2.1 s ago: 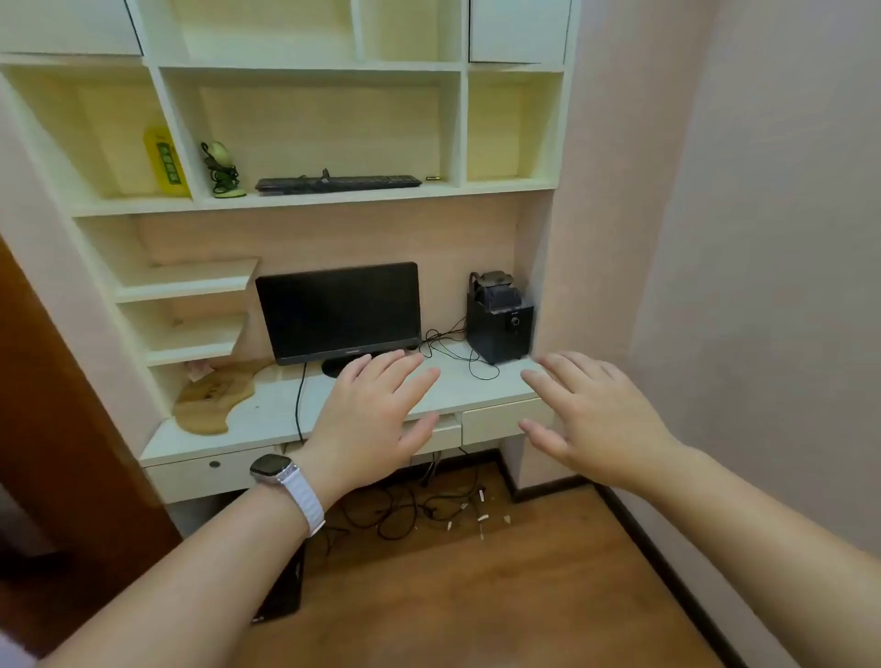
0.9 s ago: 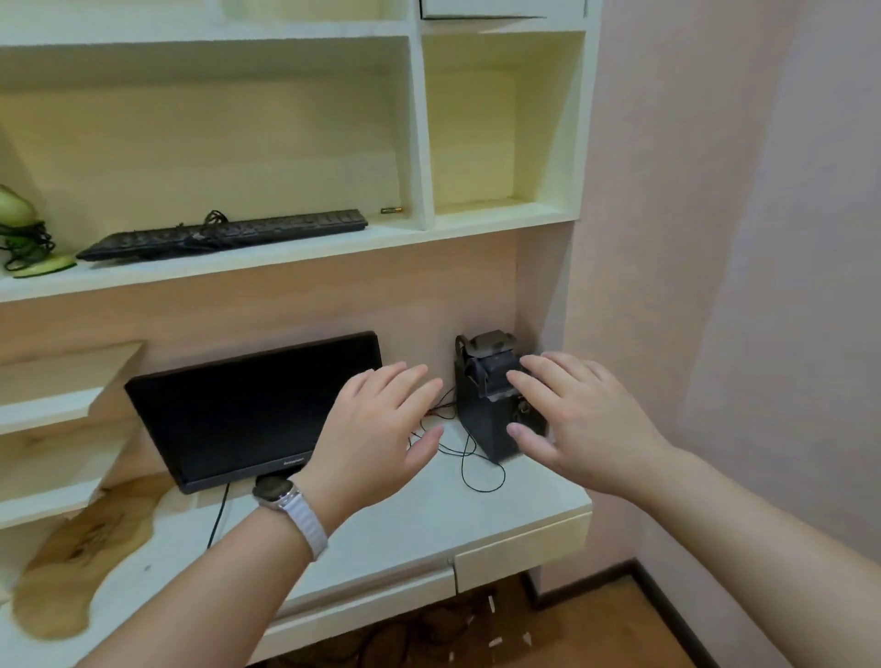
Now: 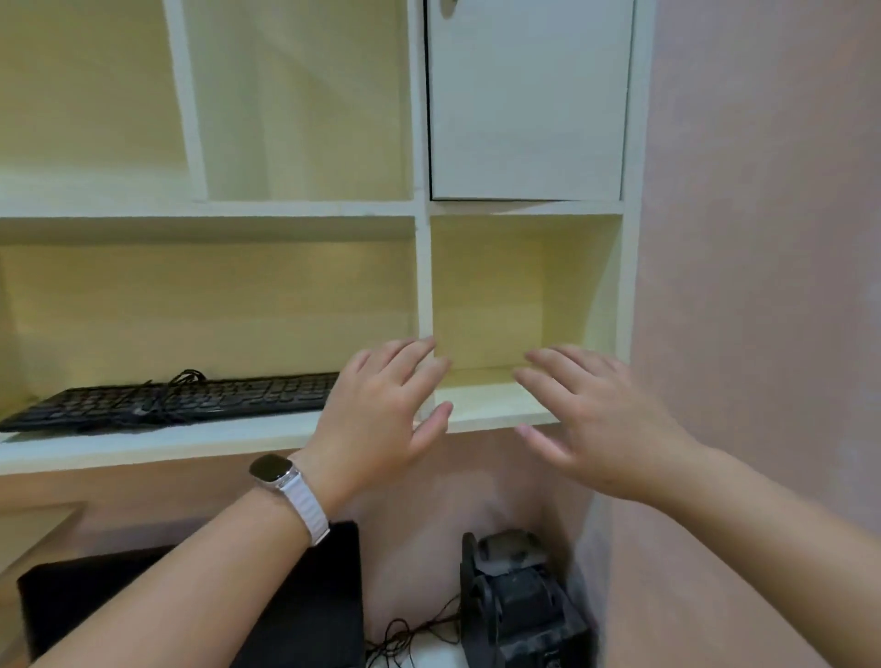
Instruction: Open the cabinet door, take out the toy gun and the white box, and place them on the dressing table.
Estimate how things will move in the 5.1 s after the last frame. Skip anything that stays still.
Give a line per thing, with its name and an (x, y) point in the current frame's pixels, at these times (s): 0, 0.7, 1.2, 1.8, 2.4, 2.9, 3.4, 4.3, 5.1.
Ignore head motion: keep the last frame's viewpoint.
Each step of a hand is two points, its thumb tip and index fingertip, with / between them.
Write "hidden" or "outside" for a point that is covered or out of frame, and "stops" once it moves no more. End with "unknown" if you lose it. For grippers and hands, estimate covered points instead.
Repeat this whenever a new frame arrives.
white cabinet door with metal handle: (530, 90) (530, 90) (508, 1) outside outside outside (759, 4) stops
white and purple toy gun: hidden hidden hidden (459, 142) (459, 142) (459, 142) (468, 138) (481, 132) (489, 108)
flat white box: hidden hidden hidden hidden (537, 174) (537, 174) hidden hidden (603, 167)
left hand: (443, 403)/(437, 365) (422, 251)/(422, 205) (424, 252)/(422, 211) (446, 258)/(446, 210) (455, 249)/(455, 210) (458, 247)/(457, 210) (518, 139)/(511, 90) (502, 155)/(488, 110) (524, 142)/(489, 75)
right hand: (523, 424)/(528, 381) (436, 205)/(436, 172) (443, 196)/(446, 166) (494, 173)/(498, 144) (716, 126)/(731, 95) (734, 144)/(758, 120) (529, 164)/(532, 130) (537, 162)/(528, 159) (606, 174)/(608, 176)

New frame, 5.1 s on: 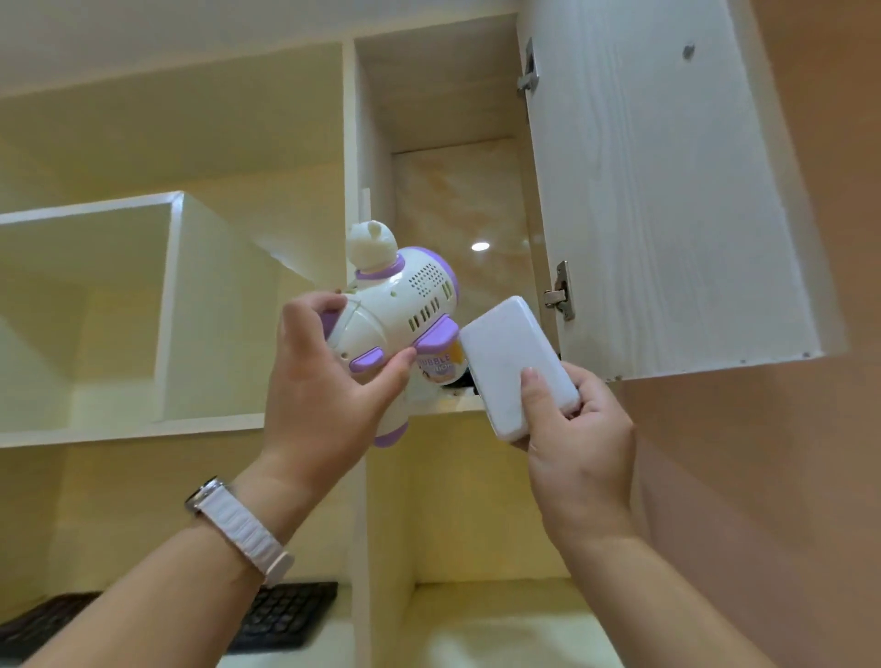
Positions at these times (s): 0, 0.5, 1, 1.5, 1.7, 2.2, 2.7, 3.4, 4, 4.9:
white and purple toy gun: (395, 317) (336, 459) outside hidden hidden hidden hidden hidden hidden hidden
flat white box: (518, 366) (418, 608) outside hidden hidden hidden hidden hidden hidden hidden
left hand: (410, 354)/(344, 305) (329, 526)/(256, 456) outside unknown
right hand: (526, 373)/(527, 375) (397, 619)/(416, 576) outside unknown

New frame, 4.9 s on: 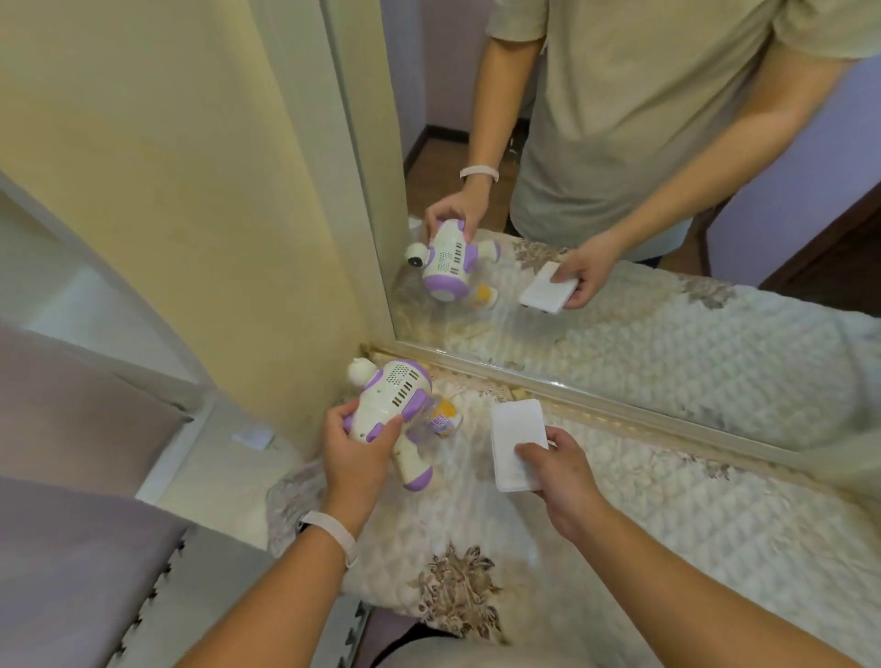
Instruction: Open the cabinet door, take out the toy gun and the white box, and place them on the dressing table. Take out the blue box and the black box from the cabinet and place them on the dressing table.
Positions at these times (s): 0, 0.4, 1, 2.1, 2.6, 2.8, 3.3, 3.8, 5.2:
flat white box: (520, 445) (499, 435) (494, 438) (483, 422) (483, 422) (483, 422) hidden hidden hidden
left hand: (400, 419)/(361, 403) (400, 404)/(369, 392) (405, 414)/(379, 399) outside/(373, 620) outside outside unknown
right hand: (520, 448)/(528, 431) (493, 429)/(503, 419) (501, 439)/(504, 432) (471, 617)/(459, 565) outside outside unknown

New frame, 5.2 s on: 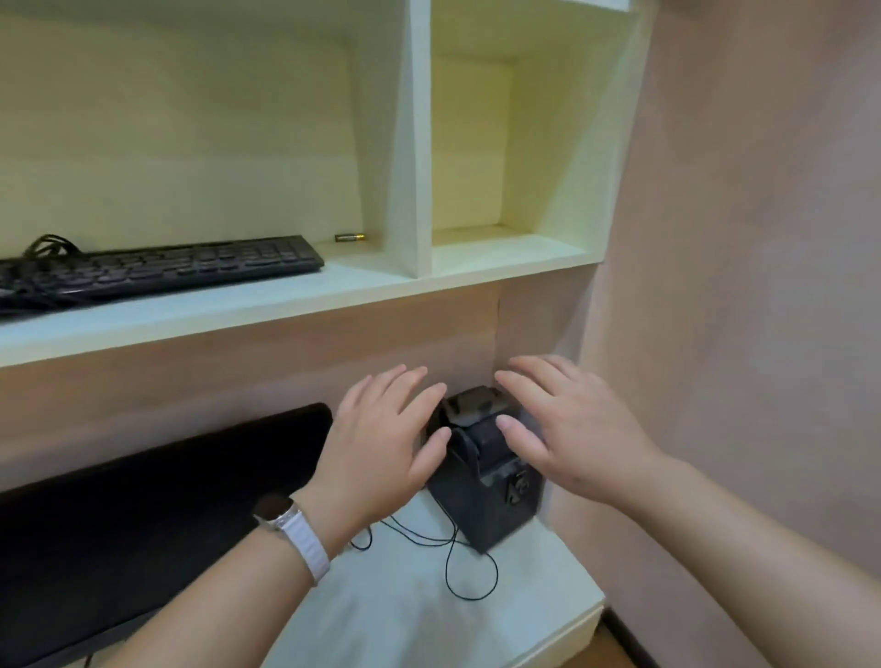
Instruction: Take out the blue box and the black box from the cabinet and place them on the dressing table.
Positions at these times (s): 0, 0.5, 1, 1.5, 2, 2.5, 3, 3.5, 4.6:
light blue box: hidden outside outside outside outside outside outside outside (536, 328)
flat black box: hidden hidden outside outside outside outside outside outside (626, 361)
left hand: (439, 431)/(433, 394) (472, 277)/(463, 241) outside outside outside outside outside outside (527, 368)/(516, 342)
right hand: (504, 417)/(506, 381) (521, 252)/(525, 227) outside outside outside outside (617, 8)/outside (641, 15)/outside (624, 378)/(634, 369)

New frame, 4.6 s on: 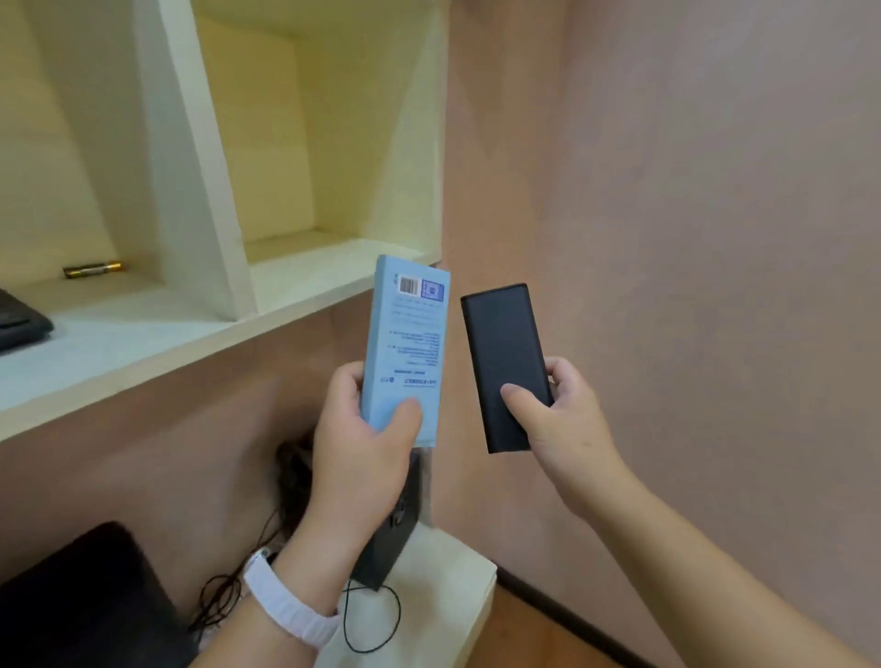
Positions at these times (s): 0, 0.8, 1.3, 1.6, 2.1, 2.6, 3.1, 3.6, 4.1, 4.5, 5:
light blue box: (406, 351) outside hidden hidden hidden hidden hidden hidden hidden hidden hidden
left hand: (409, 400)/(393, 376) outside unknown

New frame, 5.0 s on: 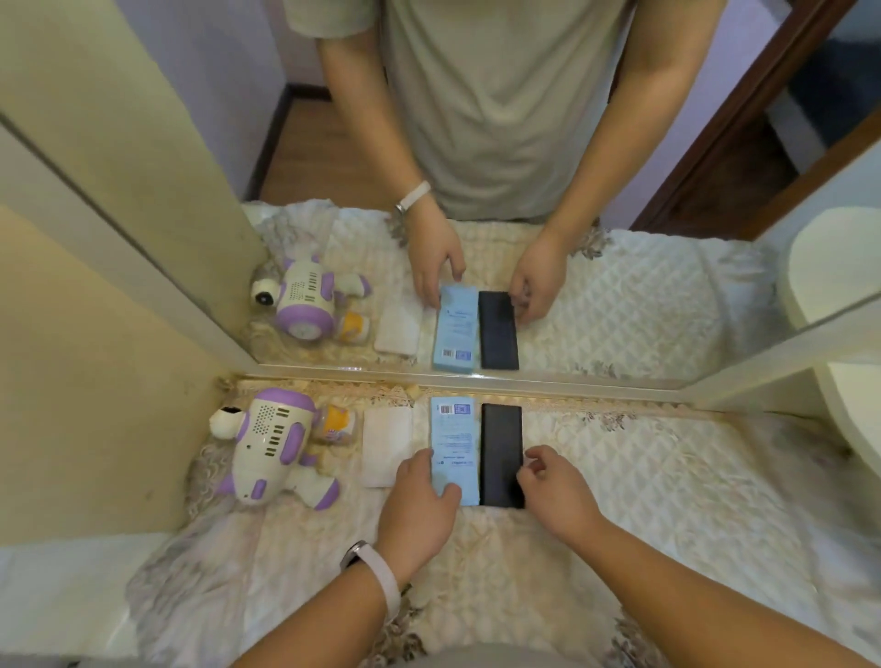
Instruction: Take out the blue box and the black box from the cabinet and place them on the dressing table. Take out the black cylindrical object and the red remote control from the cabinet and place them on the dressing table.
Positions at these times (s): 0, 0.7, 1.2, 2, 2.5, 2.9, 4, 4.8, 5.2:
light blue box: (454, 449) (490, 484) (490, 484) hidden hidden hidden hidden hidden hidden
flat black box: (501, 455) (570, 538) (570, 538) hidden hidden hidden hidden hidden hidden
left hand: (454, 479)/(436, 445) (473, 531)/(439, 485) outside unknown
right hand: (523, 466)/(524, 453) (525, 484)/(512, 448) outside unknown

